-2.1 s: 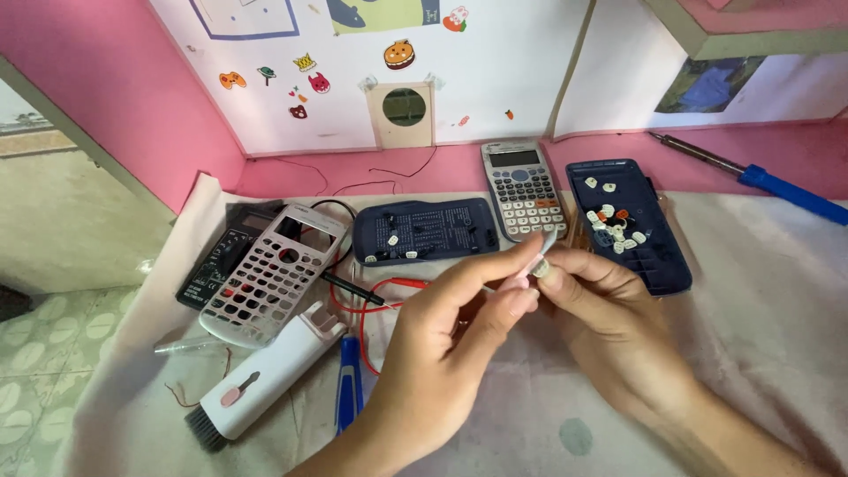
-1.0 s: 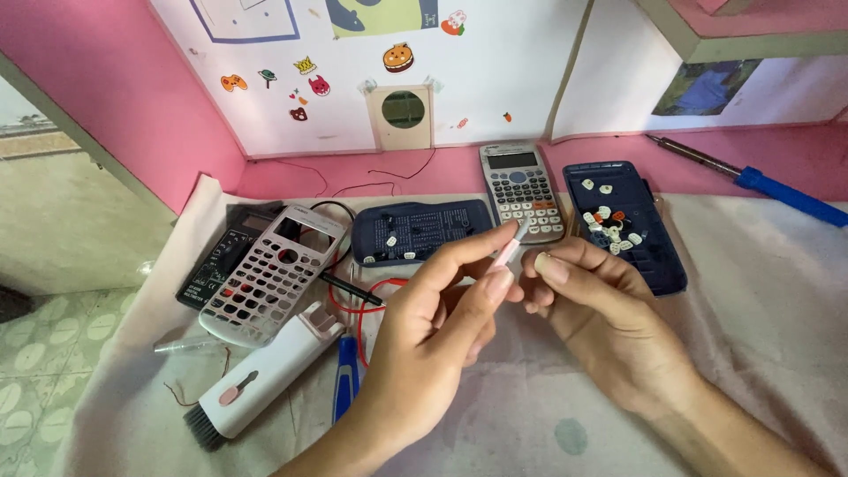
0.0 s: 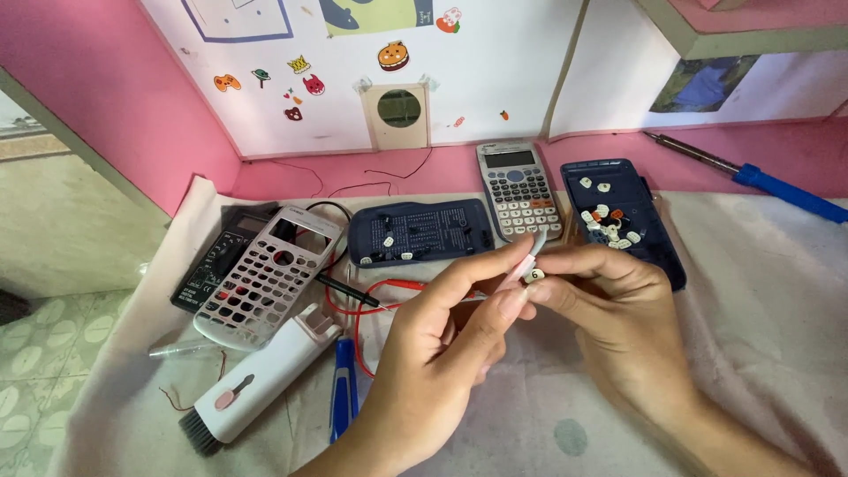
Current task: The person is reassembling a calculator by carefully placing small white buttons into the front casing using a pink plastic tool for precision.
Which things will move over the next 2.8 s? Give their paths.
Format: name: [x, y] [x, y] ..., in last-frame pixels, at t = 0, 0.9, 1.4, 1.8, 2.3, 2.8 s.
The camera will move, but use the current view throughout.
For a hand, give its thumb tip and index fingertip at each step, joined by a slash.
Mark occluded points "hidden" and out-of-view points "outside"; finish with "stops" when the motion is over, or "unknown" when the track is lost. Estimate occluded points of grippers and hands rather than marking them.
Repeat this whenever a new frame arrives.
pink cleaning pen tool: [514, 276] [526, 285] [514, 275] [516, 272] [520, 287] [496, 273]
left hand: [512, 300]/[528, 242] [531, 312]/[544, 256] [520, 299]/[532, 244] [515, 296]/[531, 246] [518, 305]/[541, 265] [497, 289]/[518, 248]
right hand: [533, 290]/[538, 266] [536, 291]/[542, 273] [540, 287]/[537, 261] [538, 280]/[522, 265] [538, 279]/[522, 294] [538, 280]/[526, 261]

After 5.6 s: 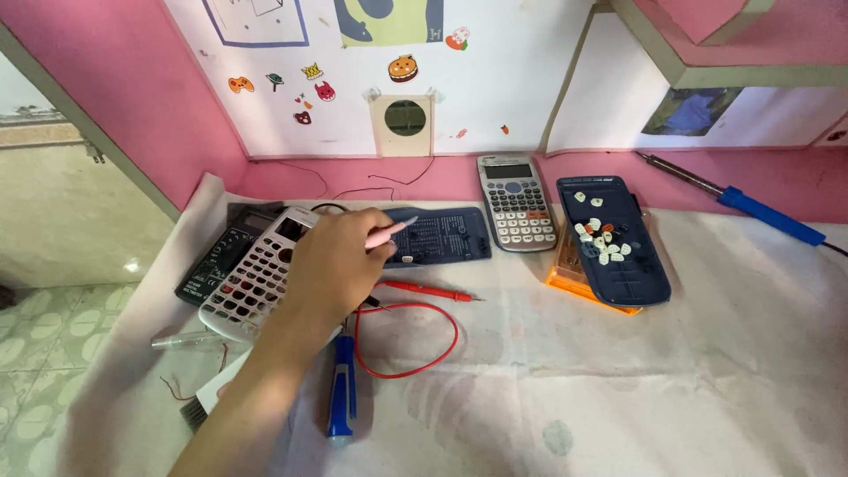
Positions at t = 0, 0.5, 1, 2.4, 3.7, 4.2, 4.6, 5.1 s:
pink cleaning pen tool: [379, 237] [386, 235] [389, 225] [504, 260] [522, 270] [474, 251] [515, 257] [516, 261]
white calculator zero button: hidden hidden hidden [537, 247] [532, 272] [524, 267] [526, 264] [527, 261]
left hand: [388, 246]/[390, 240] [386, 243]/[397, 234] [392, 233]/[396, 219] [508, 279]/[518, 221] [510, 284]/[540, 240] [488, 266]/[510, 214] [500, 275]/[528, 232] [501, 280]/[528, 235]

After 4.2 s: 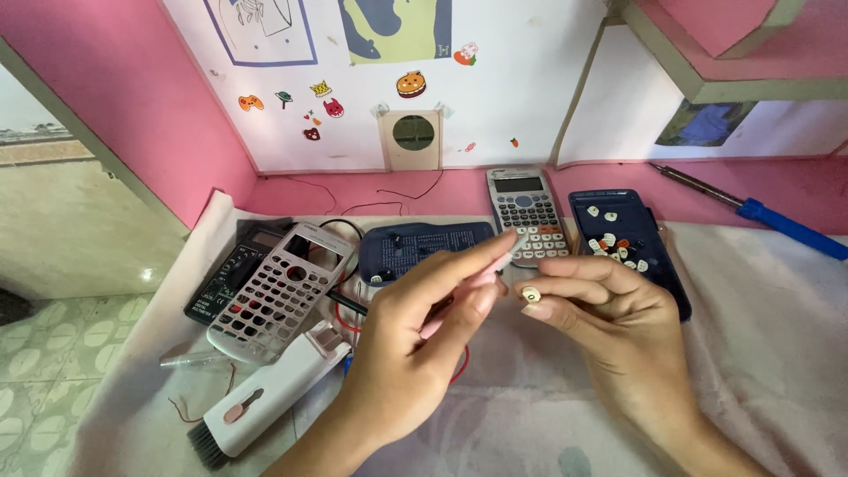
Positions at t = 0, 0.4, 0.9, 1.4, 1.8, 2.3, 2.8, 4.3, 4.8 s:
pink cleaning pen tool: [477, 280] [520, 288] [521, 291] [528, 288] [525, 288] [483, 305] [468, 301] [520, 291] [525, 286]
white calculator zero button: [530, 294] [531, 293] [533, 289] [538, 287] [532, 293] [522, 316] [521, 317] [535, 289] [525, 297]
left hand: [491, 296]/[514, 240] [504, 308]/[534, 261] [505, 310]/[533, 263] [510, 311]/[535, 265] [505, 309]/[531, 263] [514, 327]/[524, 279] [513, 321]/[507, 284] [512, 317]/[526, 259] [503, 313]/[529, 262]
right hand: [534, 308]/[542, 267] [542, 302]/[556, 270] [543, 302]/[561, 270] [548, 302]/[565, 266] [541, 304]/[564, 269] [533, 316]/[556, 267] [538, 316]/[543, 262] [557, 298]/[559, 260] [547, 301]/[547, 265]

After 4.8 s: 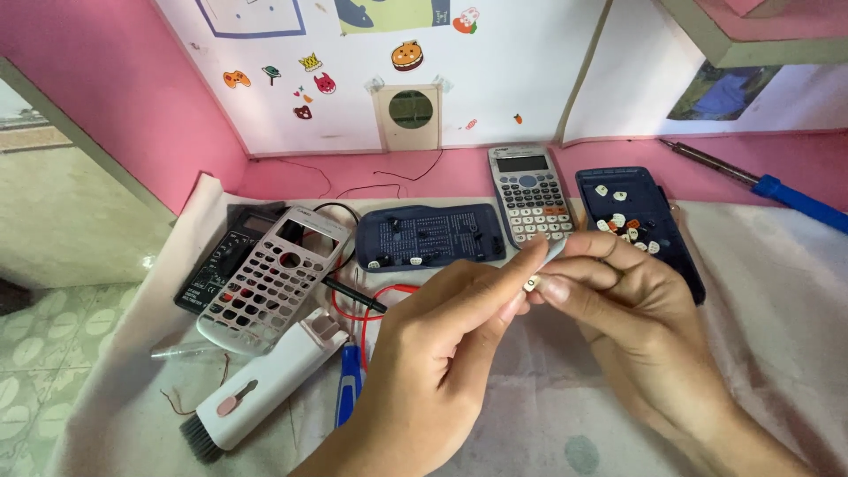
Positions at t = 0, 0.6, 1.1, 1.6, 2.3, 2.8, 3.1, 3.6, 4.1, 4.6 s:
pink cleaning pen tool: [533, 272] [524, 259] [536, 272] [535, 273] [532, 277] [529, 278] [535, 275] [516, 284] [481, 300] [492, 288]
white calculator zero button: [530, 282] [556, 273] [555, 270] [553, 268] [547, 269] [540, 272] [548, 265] [539, 269] [538, 276] [536, 283]
left hand: [508, 301]/[537, 246] [496, 293]/[524, 232] [514, 305]/[534, 246] [516, 305]/[535, 247] [517, 302]/[533, 244] [512, 301]/[531, 244] [515, 303]/[534, 248] [520, 302]/[527, 239] [526, 305]/[528, 289] [525, 304]/[532, 259]
right hand: [554, 286]/[554, 248] [577, 281]/[573, 234] [580, 278]/[581, 235] [578, 277]/[579, 238] [570, 282]/[584, 256] [561, 283]/[573, 263] [571, 275]/[583, 256] [563, 278]/[571, 261] [538, 305]/[535, 267] [550, 288]/[553, 251]

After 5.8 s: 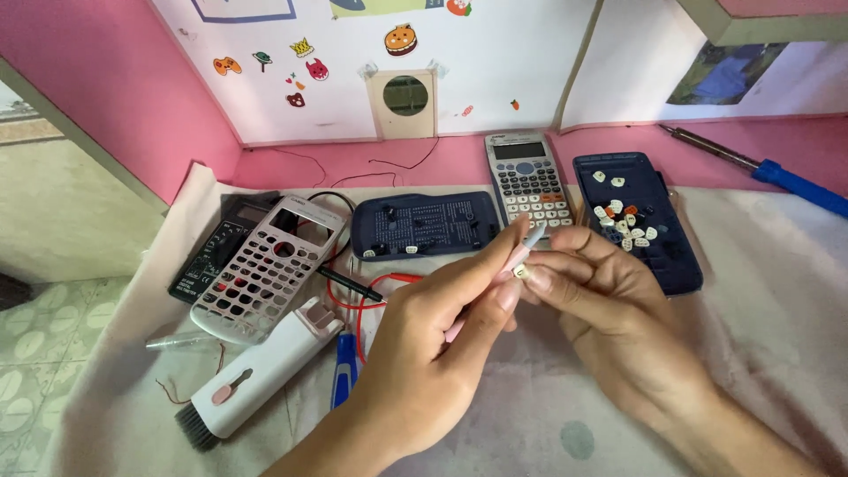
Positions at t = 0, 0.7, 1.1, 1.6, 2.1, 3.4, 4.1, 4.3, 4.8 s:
pink cleaning pen tool: [504, 273] [478, 281] [476, 286] [474, 296] [506, 289] [504, 283] [515, 289] [508, 287] [510, 294]
white calculator zero button: [521, 272] [521, 265] [515, 276] [531, 268] [546, 261] [538, 262] [535, 270] [533, 271] [540, 272]
left hand: [510, 296]/[522, 224] [519, 290]/[518, 252] [513, 286]/[513, 270] [503, 294]/[512, 271] [522, 303]/[543, 235] [523, 303]/[538, 234] [525, 306]/[539, 237] [520, 302]/[537, 236] [526, 310]/[542, 242]
right hand: [541, 274]/[548, 243] [540, 273]/[548, 242] [530, 281]/[523, 260] [522, 290]/[495, 287] [551, 272]/[526, 250] [548, 276]/[530, 261] [543, 277]/[526, 261] [541, 281]/[527, 264] [544, 279]/[526, 271]

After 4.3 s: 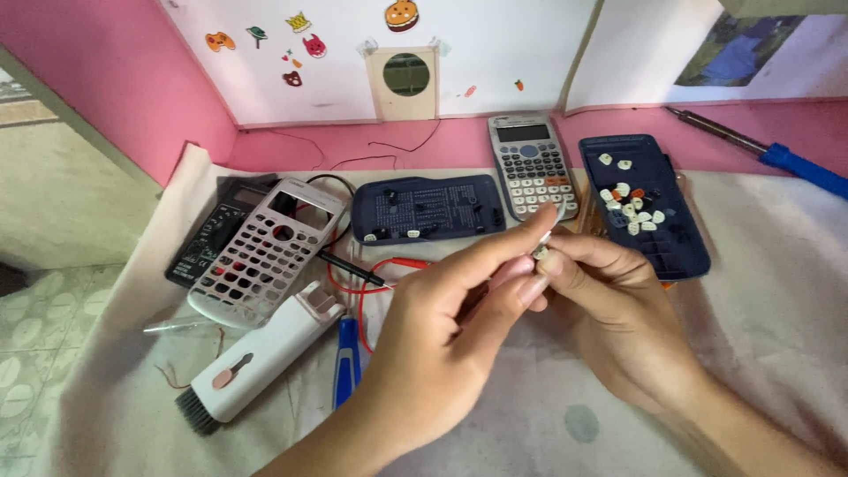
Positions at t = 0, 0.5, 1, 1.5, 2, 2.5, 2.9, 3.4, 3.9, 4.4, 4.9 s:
pink cleaning pen tool: [519, 266] [522, 273] [487, 239] [395, 215] [418, 234] [423, 219] [469, 251] [529, 242] [543, 255] [539, 249] [529, 244]
white calculator zero button: [541, 253] [548, 254] [562, 235] [641, 189] hidden hidden hidden hidden hidden hidden hidden
small white calculator button: [413, 233] [413, 233] hidden hidden hidden hidden hidden [542, 244] [550, 257] [547, 252] [550, 241]
left hand: [532, 281]/[550, 213] [538, 290]/[555, 219] [492, 250]/[502, 184] [396, 230]/[407, 214] [412, 243]/[422, 236] [444, 239]/[441, 215] [504, 267]/[501, 226] [525, 269]/[548, 206] [522, 276]/[559, 222] [521, 279]/[563, 224] [520, 270]/[550, 212]
right hand: [549, 263]/[535, 246] [552, 261]/[533, 253] [569, 244]/[553, 231] [644, 196]/[634, 199] [612, 190]/[605, 174] [507, 271]/[497, 243] [526, 262]/[502, 236] [554, 252]/[546, 231] [548, 265]/[574, 253] [551, 267]/[597, 254] [561, 257]/[553, 231]

